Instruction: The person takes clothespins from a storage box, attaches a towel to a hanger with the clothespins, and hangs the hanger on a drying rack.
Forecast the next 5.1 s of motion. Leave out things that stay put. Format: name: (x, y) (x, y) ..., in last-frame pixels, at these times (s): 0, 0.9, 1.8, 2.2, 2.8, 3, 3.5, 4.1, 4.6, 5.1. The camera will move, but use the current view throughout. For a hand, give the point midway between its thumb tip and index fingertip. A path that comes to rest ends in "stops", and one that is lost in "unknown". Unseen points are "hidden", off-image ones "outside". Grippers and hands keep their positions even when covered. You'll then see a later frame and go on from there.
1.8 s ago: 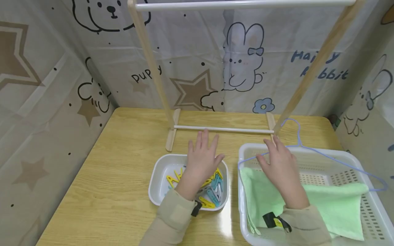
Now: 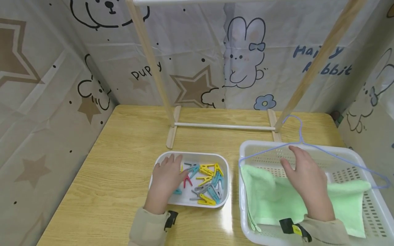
teal clothespin: (177, 191) (177, 191) (179, 193) (180, 193) (180, 193) (180, 193) (181, 194) (183, 195) stops
left hand: (181, 162) (174, 174) (176, 182) (176, 185) (174, 182) (174, 181) (175, 185) (180, 186) (182, 184) (184, 188)
right hand: (278, 151) (282, 152) (287, 153) (292, 154) (305, 157) (309, 159) (317, 165) (324, 169) (332, 172) (335, 177)

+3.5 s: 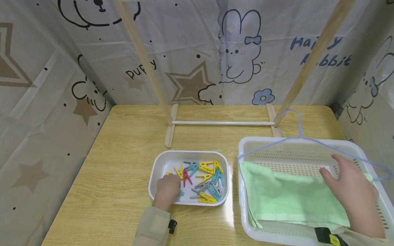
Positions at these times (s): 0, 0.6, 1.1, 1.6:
left hand: (175, 184) (180, 185) (182, 184) (184, 187)
right hand: (317, 159) (325, 164) (332, 167) (336, 171)

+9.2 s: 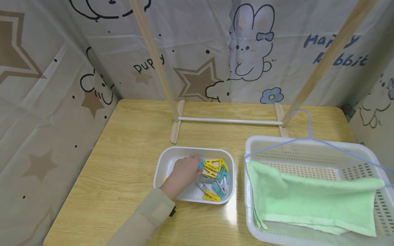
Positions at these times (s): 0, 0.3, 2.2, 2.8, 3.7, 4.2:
left hand: (195, 165) (196, 164) (204, 162) (206, 161) (211, 159) (214, 159)

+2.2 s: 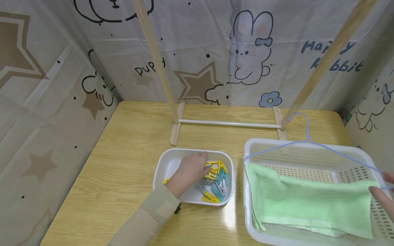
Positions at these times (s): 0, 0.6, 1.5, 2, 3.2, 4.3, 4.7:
left hand: (203, 164) (206, 162) (211, 161) (213, 161) (216, 161) (219, 161) (219, 161)
right hand: (370, 174) (356, 171) (344, 167) (340, 165) (335, 163) (325, 158) (317, 155)

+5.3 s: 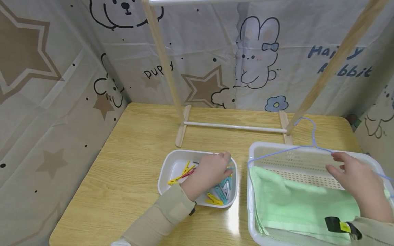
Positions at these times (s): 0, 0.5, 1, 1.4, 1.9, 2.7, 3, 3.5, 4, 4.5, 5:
teal clothespin: (230, 166) (230, 167) (232, 166) (234, 166) (236, 166) (239, 167) (240, 166) (241, 167) stops
blue wire hanger: (315, 146) (315, 146) (315, 146) (315, 146) (315, 146) (314, 146) (315, 147) (317, 150) (318, 151) (321, 150) (324, 149)
left hand: (224, 164) (224, 165) (226, 165) (229, 165) (232, 166) (234, 165) (235, 166) (235, 166) stops
right hand: (319, 160) (318, 158) (318, 156) (319, 155) (319, 153) (315, 150) (314, 151) (313, 154) (311, 153) (311, 150) (314, 148)

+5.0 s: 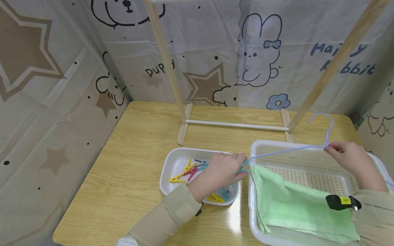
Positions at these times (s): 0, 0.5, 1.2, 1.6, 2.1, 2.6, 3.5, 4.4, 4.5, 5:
teal clothespin: (244, 167) (245, 167) (246, 167) (247, 167) (247, 168) (247, 168) (250, 166) (252, 161) stops
blue wire hanger: (326, 147) (329, 143) (334, 141) (336, 142) (338, 143) (341, 145) (349, 144) (361, 139) (363, 138) (370, 136)
light green towel: (316, 210) (317, 208) (318, 205) (318, 204) (319, 205) (319, 203) (322, 200) (327, 194) (328, 193) (330, 187)
left hand: (239, 166) (239, 166) (241, 167) (242, 167) (242, 168) (242, 167) (247, 164) (252, 157) stops
right hand: (316, 147) (320, 143) (324, 140) (324, 142) (324, 145) (327, 145) (337, 143) (348, 138) (349, 137) (356, 133)

